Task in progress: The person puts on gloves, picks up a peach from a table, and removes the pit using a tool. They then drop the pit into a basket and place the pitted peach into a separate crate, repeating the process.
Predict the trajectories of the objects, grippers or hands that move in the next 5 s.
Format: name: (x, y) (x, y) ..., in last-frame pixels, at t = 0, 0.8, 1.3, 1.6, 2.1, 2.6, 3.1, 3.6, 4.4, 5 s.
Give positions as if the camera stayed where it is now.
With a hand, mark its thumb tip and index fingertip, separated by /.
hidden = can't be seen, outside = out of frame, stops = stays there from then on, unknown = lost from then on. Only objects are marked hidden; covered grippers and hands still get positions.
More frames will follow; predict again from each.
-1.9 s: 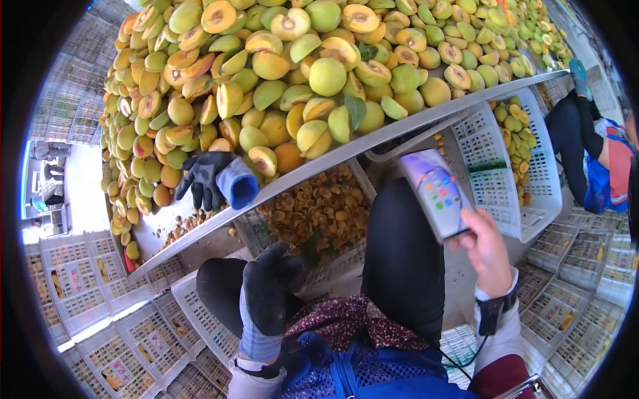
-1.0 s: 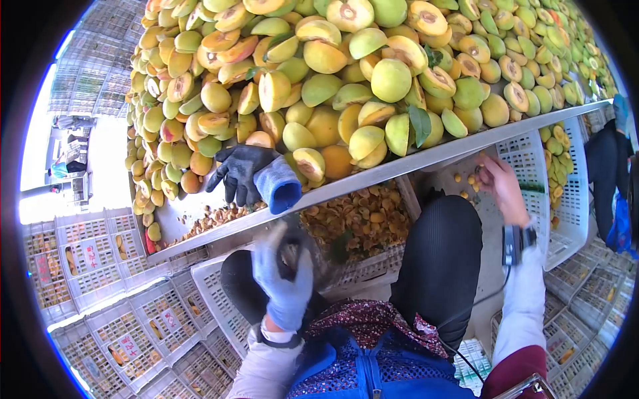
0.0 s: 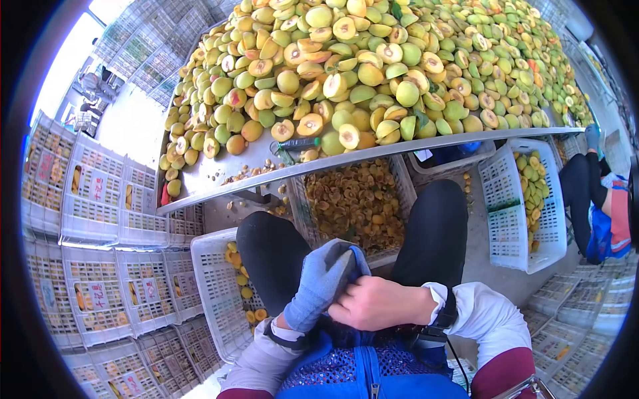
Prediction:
left hand: (349, 254)/(352, 249) (361, 265)/(362, 243) (351, 258)/(355, 246) (365, 267)/(368, 260) (387, 283)/(390, 272) (386, 277)/(387, 271) (380, 276)/(382, 270) (380, 275)/(380, 270) (375, 279)/(374, 277) (339, 289)/(336, 277)
right hand: (347, 312)/(349, 306) (363, 232)/(353, 208) (364, 228)/(351, 217) (359, 218)/(345, 209) (370, 250)/(371, 223) (342, 221)/(338, 199) (323, 234)/(315, 212) (320, 216)/(316, 196) (294, 212)/(284, 208) (322, 187)/(297, 190)

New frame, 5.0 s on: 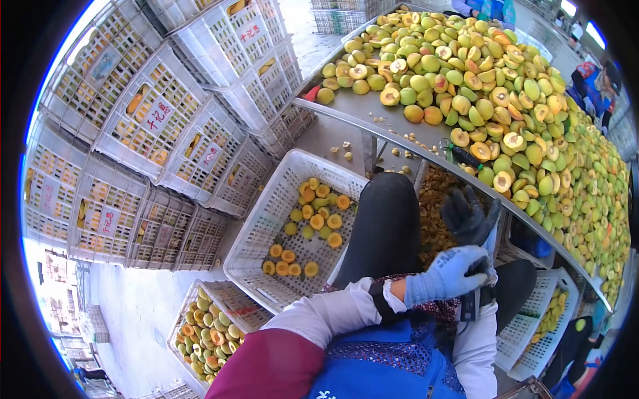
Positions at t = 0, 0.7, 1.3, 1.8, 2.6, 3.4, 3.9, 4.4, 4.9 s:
green and black pitting tool: (460, 155) (460, 155) (452, 151) (491, 203) (494, 198) (511, 226) (485, 229) (478, 244) (467, 257)
yellow peach half: (459, 137) (459, 137) (459, 137) (459, 137) (459, 137) (459, 137) (474, 155) (482, 228) (482, 239)
left hand: (483, 277)/(484, 267) (491, 272)/(488, 281) (450, 197)/(451, 199) (472, 126)/(468, 112) (503, 297)/(528, 258) (495, 190)/(497, 175) (478, 159)/(473, 147) (485, 208)/(483, 216) (487, 221)/(486, 226)
right hand: (495, 202)/(468, 190) (511, 217)/(498, 194) (465, 153)/(464, 150) (502, 203)/(495, 195) (502, 200)/(494, 201) (512, 226)/(512, 220) (498, 231)/(487, 227) (485, 253)/(494, 243) (470, 266)/(479, 259)

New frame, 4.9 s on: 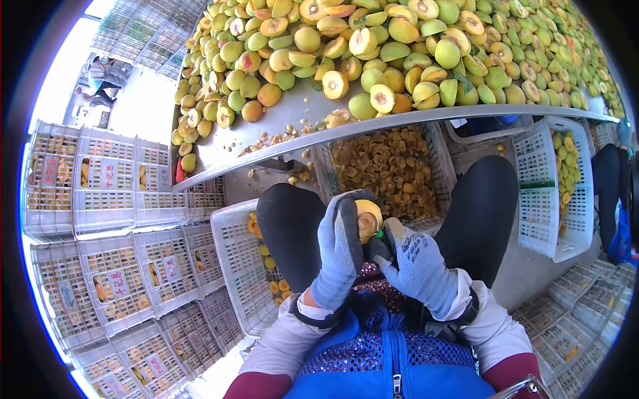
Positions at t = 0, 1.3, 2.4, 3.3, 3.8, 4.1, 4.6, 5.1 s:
green and black pitting tool: (378, 233) (376, 257) (395, 222) (399, 204) (387, 244) (382, 250) (386, 255) (383, 260)
yellow peach half: (365, 220) (377, 238) hidden hidden hidden hidden hidden hidden
orange-yellow peach half: (334, 85) (334, 85) (334, 85) (380, 198) (377, 233) (379, 236) (378, 242) (380, 245)
left hand: (349, 201)/(364, 196) (366, 226)/(377, 215) (236, 205)/(229, 201) (374, 177)/(381, 179) (370, 211)/(376, 212) (369, 223)/(374, 220) (368, 230)/(367, 222) (370, 234)/(373, 228)
right hand: (373, 256)/(387, 236) (379, 269)/(367, 260) (403, 216)/(385, 241) (398, 218)/(403, 206) (385, 260)/(389, 242) (385, 267)/(382, 261) (385, 272)/(382, 265) (384, 273)/(376, 268)

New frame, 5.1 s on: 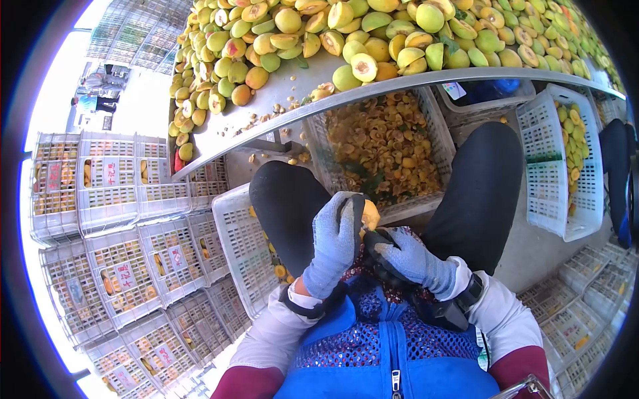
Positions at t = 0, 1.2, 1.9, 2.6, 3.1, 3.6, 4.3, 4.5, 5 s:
green and black pitting tool: (371, 232) (380, 241) (414, 199) (373, 205) (363, 232) (364, 236) (364, 235) (370, 235) (377, 217)
orange-yellow peach half: (367, 216) (262, 227) hidden hidden hidden hidden hidden hidden hidden
yellow-green peach half: (363, 67) (363, 67) (367, 64) (361, 190) (351, 220) (356, 223) (363, 219) (368, 214) hidden
left hand: (355, 204)/(359, 198) (236, 216)/(252, 204) (380, 70)/(361, 49) (346, 167)/(363, 167) (338, 203)/(345, 201) (344, 210)/(352, 210) (357, 208)/(358, 200) (357, 188)/(375, 203) (230, 181)/(224, 176)
right hand: (372, 247)/(365, 242) (386, 222)/(386, 260) (412, 175)/(403, 206) (365, 224)/(379, 202) (359, 252)/(362, 228) (363, 255)/(359, 242) (371, 244)/(358, 256) (382, 221)/(382, 260) (385, 202)/(383, 241)

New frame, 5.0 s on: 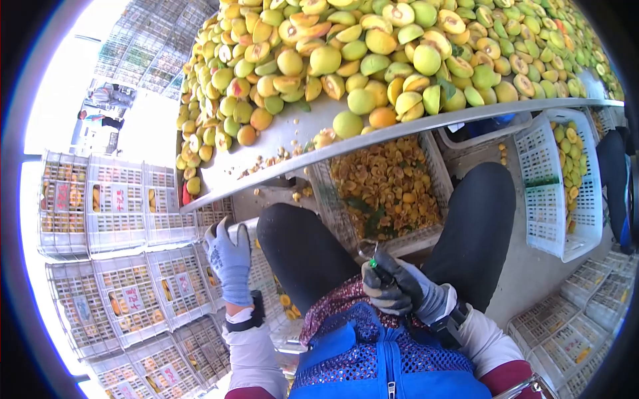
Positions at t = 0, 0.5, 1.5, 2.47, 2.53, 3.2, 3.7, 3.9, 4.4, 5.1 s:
green and black pitting tool: (374, 265) (404, 223) (420, 207) (427, 197) (423, 198) (364, 252) (365, 276) (364, 277) (369, 276) (368, 268)
green-skinned peach half: (347, 125) (343, 118) (429, 142) (414, 173) (410, 178) (346, 241) (349, 265) (353, 263) (355, 266) (353, 255)
left hand: (239, 225)/(233, 219) (351, 124)/(331, 109) (404, 164)/(402, 141) (415, 180)/(408, 158) (413, 191)/(402, 162) (326, 230)/(345, 219) (341, 263)/(337, 246) (344, 262)/(342, 244) (344, 253)/(352, 250) (341, 248)/(347, 240)
right hand: (382, 252)/(379, 287) (410, 214)/(393, 242) (417, 211)/(406, 214) (421, 202)/(413, 203) (415, 209)/(408, 205) (361, 271)/(373, 251) (359, 294)/(374, 276) (358, 296)/(370, 273) (365, 293)/(373, 276) (364, 284)/(367, 266)

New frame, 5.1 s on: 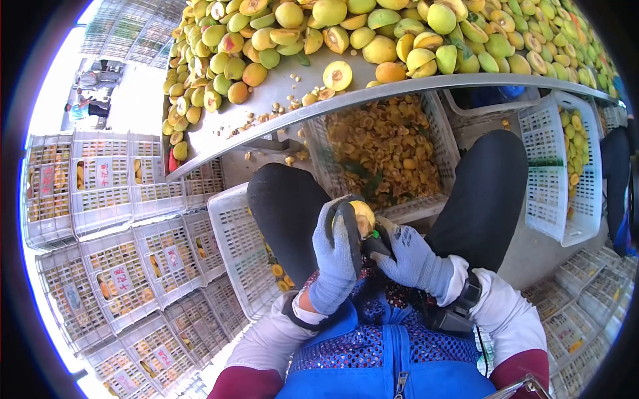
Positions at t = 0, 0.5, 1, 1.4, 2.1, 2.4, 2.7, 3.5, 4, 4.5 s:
green and black pitting tool: (374, 234) (370, 234) (375, 240) (375, 248) (363, 253) (359, 259) (354, 267) (386, 240) (404, 189) (405, 187)
green-skinned peach half: (359, 219) (358, 219) (363, 229) (376, 224) (347, 235) (345, 244) (346, 249) (234, 207) hidden hidden
left hand: (345, 211)/(351, 201) (348, 208)/(357, 201) (350, 215)/(357, 208) (364, 209)/(373, 199) (342, 229)/(349, 208) (344, 240)/(350, 220) (340, 245)/(351, 224) (208, 201)/(194, 196) outside (284, 37)/(268, 29)
right hand: (369, 253)/(372, 232) (372, 251)/(369, 237) (370, 260)/(373, 241) (374, 261)/(359, 255) (361, 274)/(366, 248) (360, 275)/(354, 270) (361, 268)/(351, 292) (394, 223)/(382, 264) (408, 184)/(392, 203) (408, 182)/(393, 197)

